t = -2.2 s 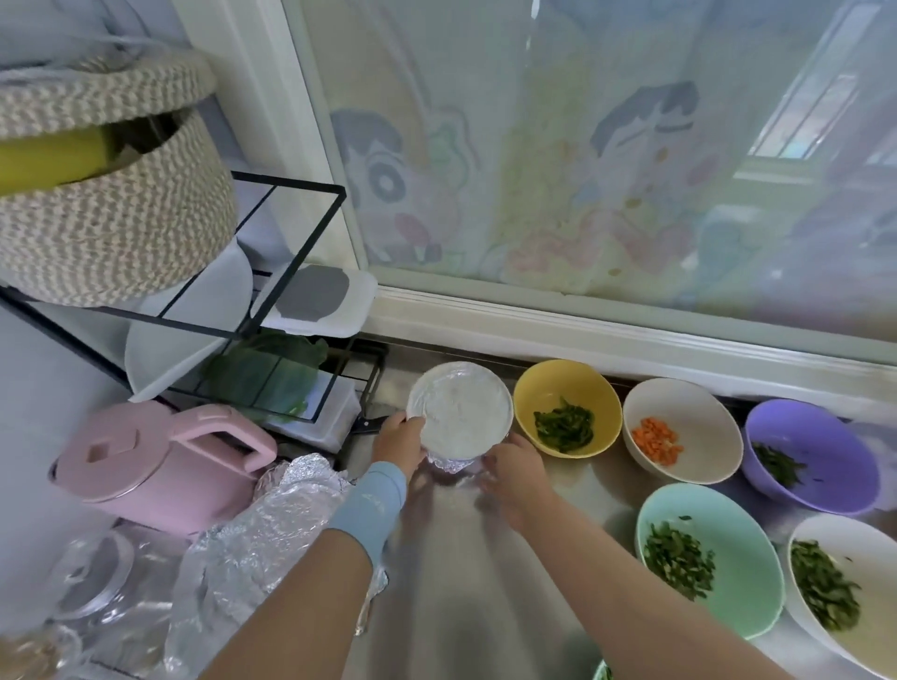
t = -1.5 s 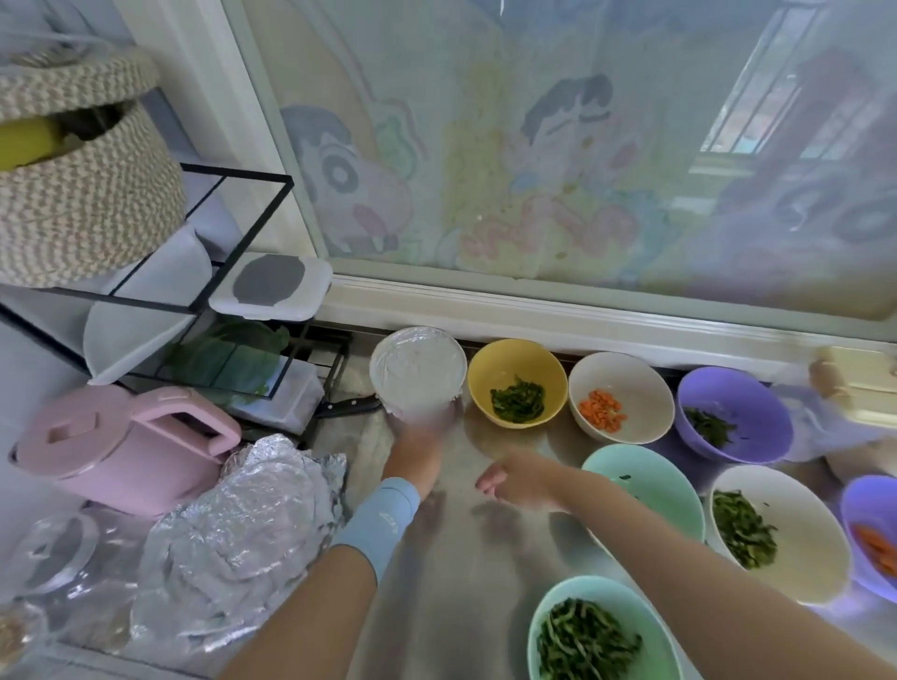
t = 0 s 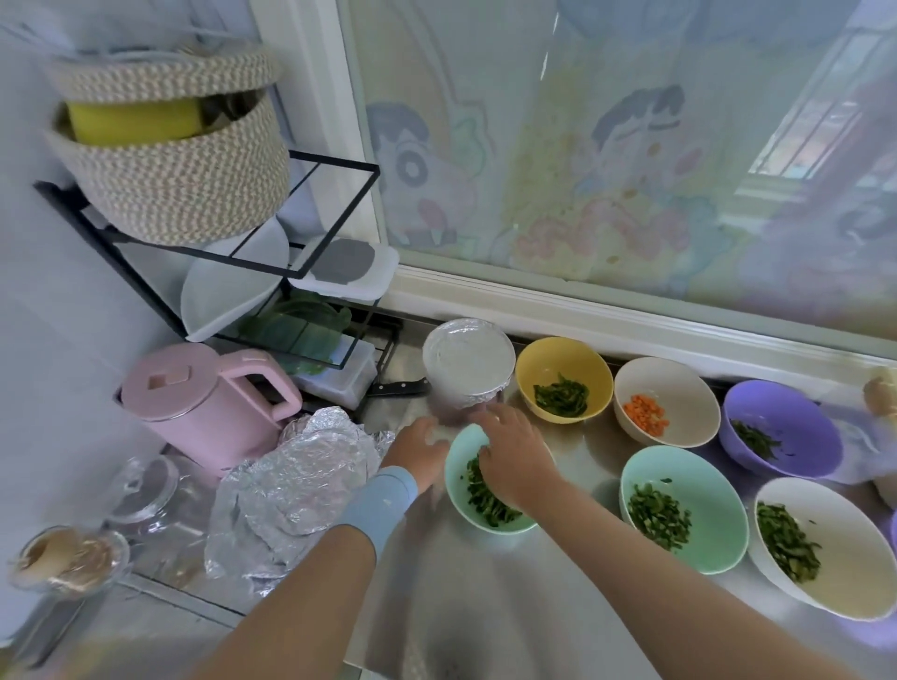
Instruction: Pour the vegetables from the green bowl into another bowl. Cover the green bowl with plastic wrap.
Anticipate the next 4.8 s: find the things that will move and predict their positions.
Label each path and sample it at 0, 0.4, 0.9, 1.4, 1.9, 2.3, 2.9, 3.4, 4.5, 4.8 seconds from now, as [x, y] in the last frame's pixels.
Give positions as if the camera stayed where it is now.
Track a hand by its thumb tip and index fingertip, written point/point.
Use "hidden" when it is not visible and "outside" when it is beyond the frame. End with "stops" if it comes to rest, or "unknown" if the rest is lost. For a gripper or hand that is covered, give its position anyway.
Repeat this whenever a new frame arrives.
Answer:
mint green bowl of sliced greens: [496, 480] [507, 500] stops
aluminum foil sheet: [301, 491] [326, 481] [325, 471] [445, 465] [505, 468] [506, 502] [521, 521] [511, 508] [502, 521] [502, 528]
left hand: [443, 442]/[439, 421] [319, 485]/[309, 446] [299, 428]/[282, 400] [403, 406]/[404, 413] [463, 452]/[443, 416] [449, 467]/[437, 461] [502, 491]/[487, 446] [469, 483]/[486, 439] [476, 467]/[471, 447] [488, 469]/[492, 444]
right hand: [486, 444]/[472, 411] [360, 471]/[359, 454] [359, 449]/[353, 449] [486, 409]/[492, 426] [564, 453]/[560, 455] [561, 484]/[559, 481] [568, 482]/[556, 473] [565, 472]/[550, 467] [521, 461]/[511, 449] [522, 461]/[509, 458]

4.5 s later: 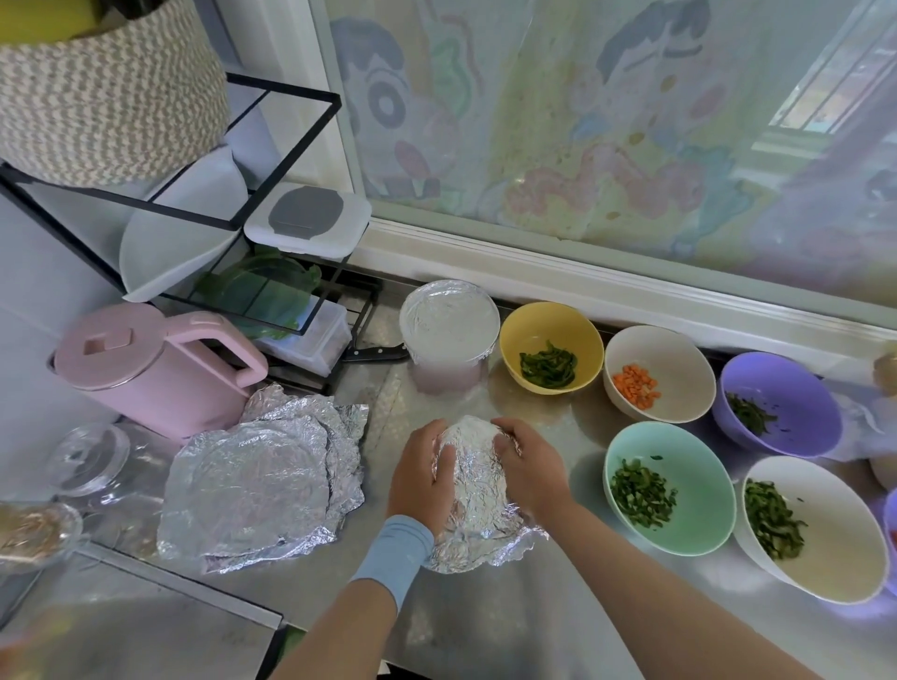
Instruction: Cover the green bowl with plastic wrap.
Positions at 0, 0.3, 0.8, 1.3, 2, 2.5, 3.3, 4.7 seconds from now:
mint green bowl of sliced greens: [476, 494] [476, 494] [476, 494] [476, 494] [476, 494] [476, 494] [476, 494] [504, 498]
aluminum foil sheet: [478, 496] [478, 503] [479, 507] [482, 506] [483, 494] [485, 491] [484, 495] [499, 503]
left hand: [449, 443]/[446, 421] [463, 444]/[470, 418] [483, 471]/[470, 429] [507, 567]/[475, 443] [524, 523]/[450, 444] [426, 456]/[422, 457] [474, 432]/[474, 419] [488, 440]/[506, 425]
right hand: [499, 436]/[490, 423] [500, 436]/[487, 433] [499, 439]/[489, 433] [487, 521]/[500, 448] [528, 487]/[549, 441] [533, 467]/[551, 436] [501, 446]/[499, 417] [527, 442]/[516, 431]

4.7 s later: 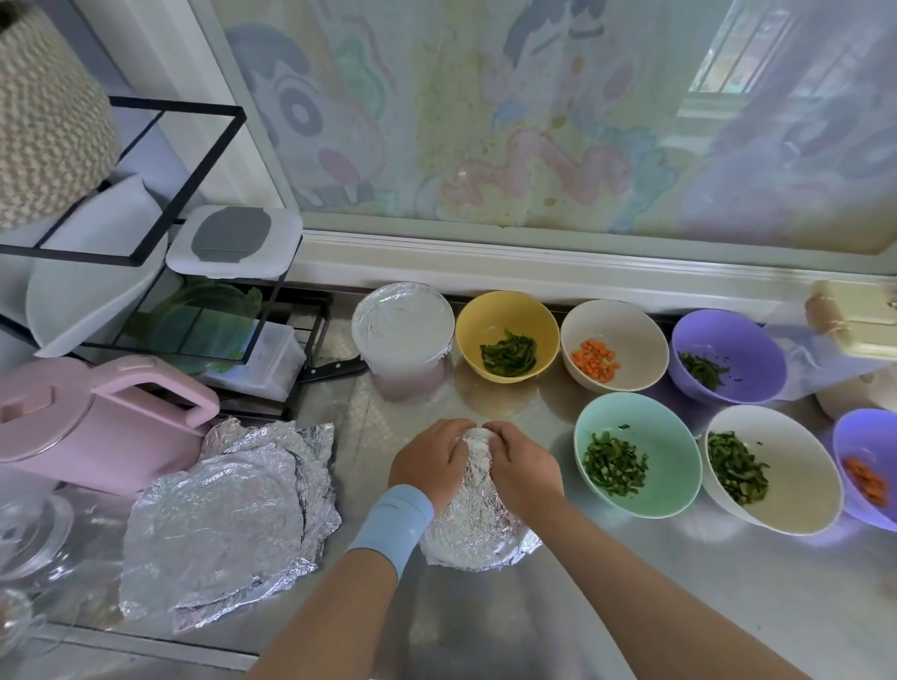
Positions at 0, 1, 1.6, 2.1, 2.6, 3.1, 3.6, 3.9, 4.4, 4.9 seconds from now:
mint green bowl of sliced greens: [476, 496] [489, 499] [490, 490] [494, 488] [490, 491] [490, 489] [490, 491] [492, 494] stops
aluminum foil sheet: [476, 501] [488, 502] [488, 493] [492, 494] [489, 495] [489, 494] [489, 496] [491, 499] stops
left hand: [457, 439]/[473, 421] [479, 445]/[491, 415] [452, 429]/[461, 424] [479, 419]/[489, 407] [460, 420]/[470, 438] [475, 423]/[486, 423] [479, 422]/[490, 423] [480, 422]/[487, 426] [484, 427]/[490, 423] [466, 430]/[474, 429]
right hand: [495, 434]/[484, 424] [508, 440]/[492, 419] [520, 444]/[507, 420] [521, 433]/[507, 418] [520, 437]/[507, 446] [502, 423]/[497, 424] [496, 424]/[492, 425] [495, 424]/[488, 425] [505, 428]/[500, 431] [510, 429]/[508, 431]

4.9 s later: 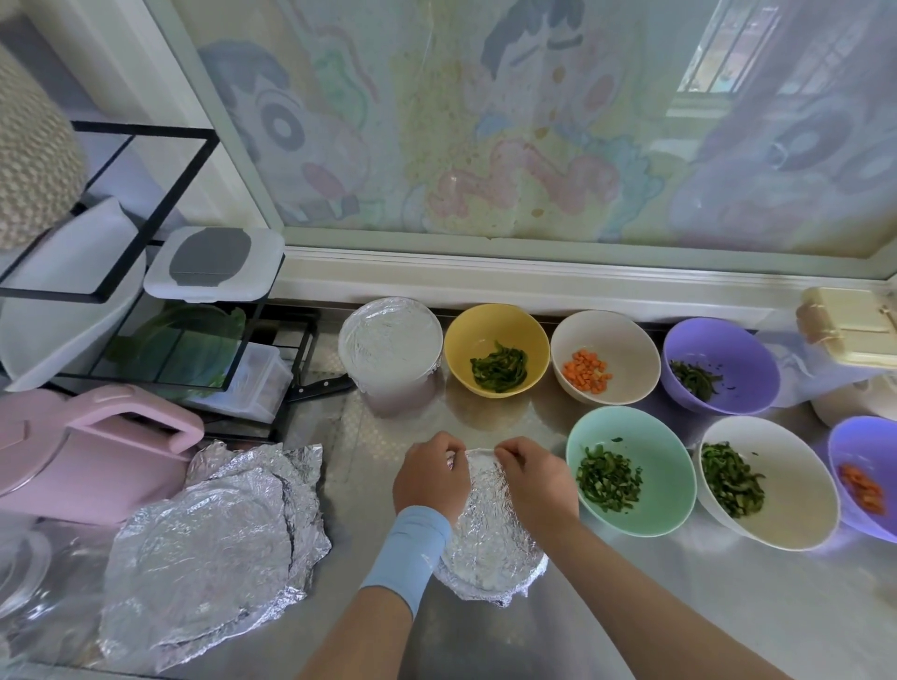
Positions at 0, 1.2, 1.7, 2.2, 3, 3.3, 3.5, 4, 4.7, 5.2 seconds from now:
left hand: [456, 450]/[464, 448] [460, 447]/[469, 447] [461, 450]/[471, 450] [438, 460]/[450, 462] [451, 459]/[466, 458] [466, 456]/[475, 455] [461, 457]/[470, 461] [474, 462]/[481, 464] [431, 473]/[452, 449] [451, 452]/[464, 449]
right hand: [501, 448]/[498, 449] [489, 449]/[480, 448] [495, 452]/[487, 450] [500, 454]/[491, 450] [502, 461]/[495, 458] [501, 459]/[492, 459] [496, 460]/[486, 461] [500, 467]/[492, 471] [484, 454]/[473, 446] [480, 451]/[469, 451]

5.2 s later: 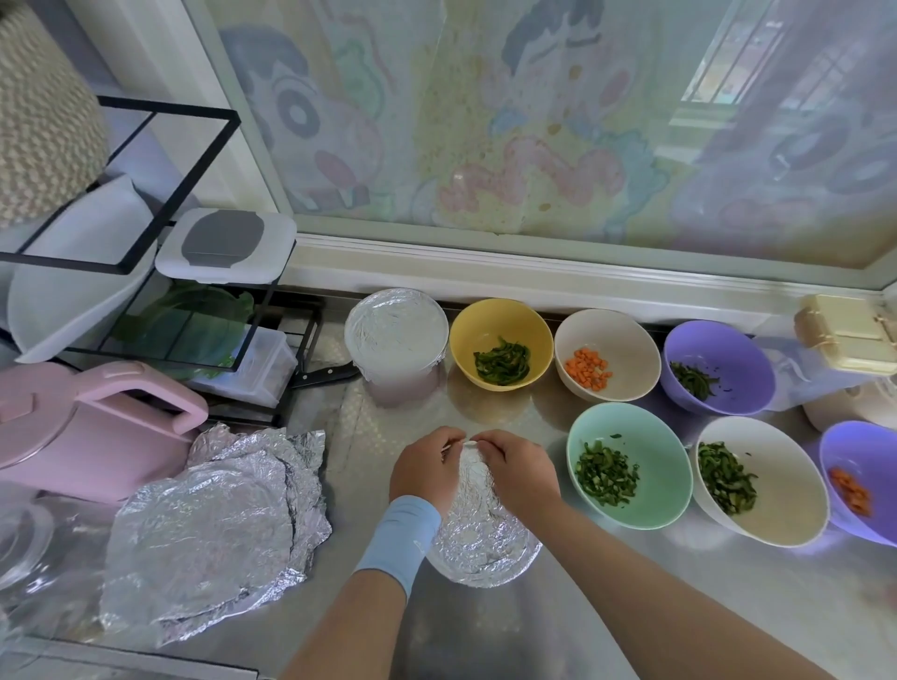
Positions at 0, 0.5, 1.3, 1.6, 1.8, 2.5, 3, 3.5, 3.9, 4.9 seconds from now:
mint green bowl of sliced greens: [481, 515] [485, 516] [486, 519] [487, 519] [487, 519] [488, 528] [488, 531] [489, 535] stops
aluminum foil sheet: [481, 515] [485, 516] [486, 519] [487, 519] [487, 519] [488, 528] [488, 531] [489, 535] stops
left hand: [455, 441]/[467, 438] [463, 442]/[470, 446] [444, 452]/[453, 455] [463, 449]/[476, 446] [464, 443]/[472, 449] [463, 449]/[473, 459] [443, 465]/[463, 473] [447, 458]/[471, 469] [448, 464]/[462, 460] [438, 466]/[458, 485]
right hand: [483, 441]/[472, 441] [482, 445]/[476, 446] [492, 446]/[481, 439] [491, 446]/[478, 446] [490, 445]/[478, 450] [485, 454]/[478, 462] [493, 453]/[496, 475] [493, 452]/[486, 473] [483, 469]/[472, 455] [474, 464]/[467, 464]

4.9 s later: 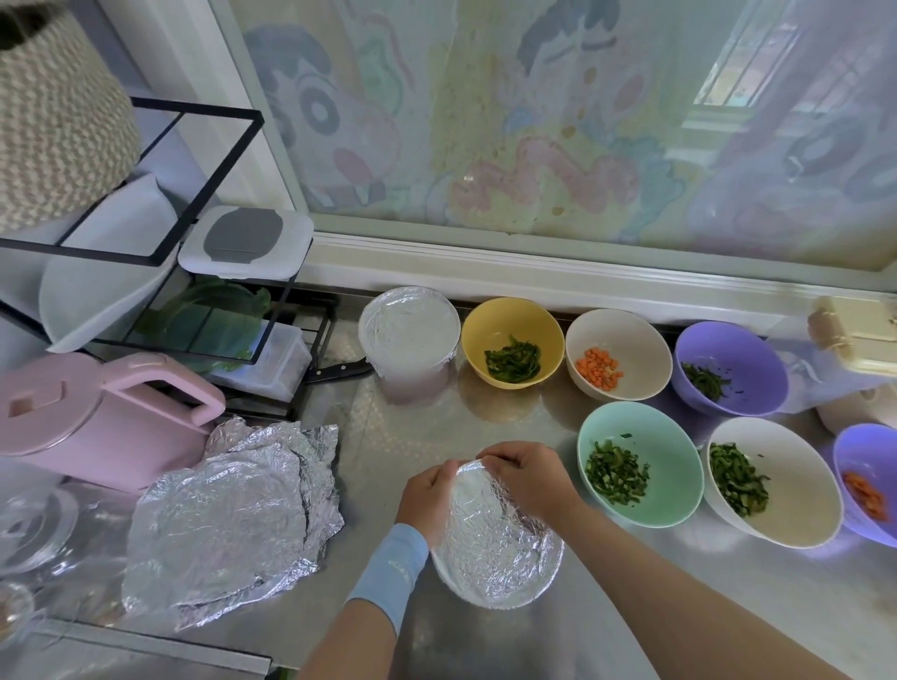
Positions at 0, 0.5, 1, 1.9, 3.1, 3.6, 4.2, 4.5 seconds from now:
left hand: [450, 460]/[469, 480] [458, 455]/[475, 434] [478, 451]/[485, 458] [471, 456]/[478, 479] [487, 462]/[494, 471] [475, 471]/[488, 462] [464, 467]/[471, 488] [448, 476]/[470, 448]
right hand: [486, 459]/[478, 459] [499, 457]/[492, 450] [500, 456]/[491, 463] [514, 446]/[502, 459] [505, 465]/[496, 471] [496, 469]/[496, 467] [489, 461]/[485, 463] [504, 463]/[491, 452]

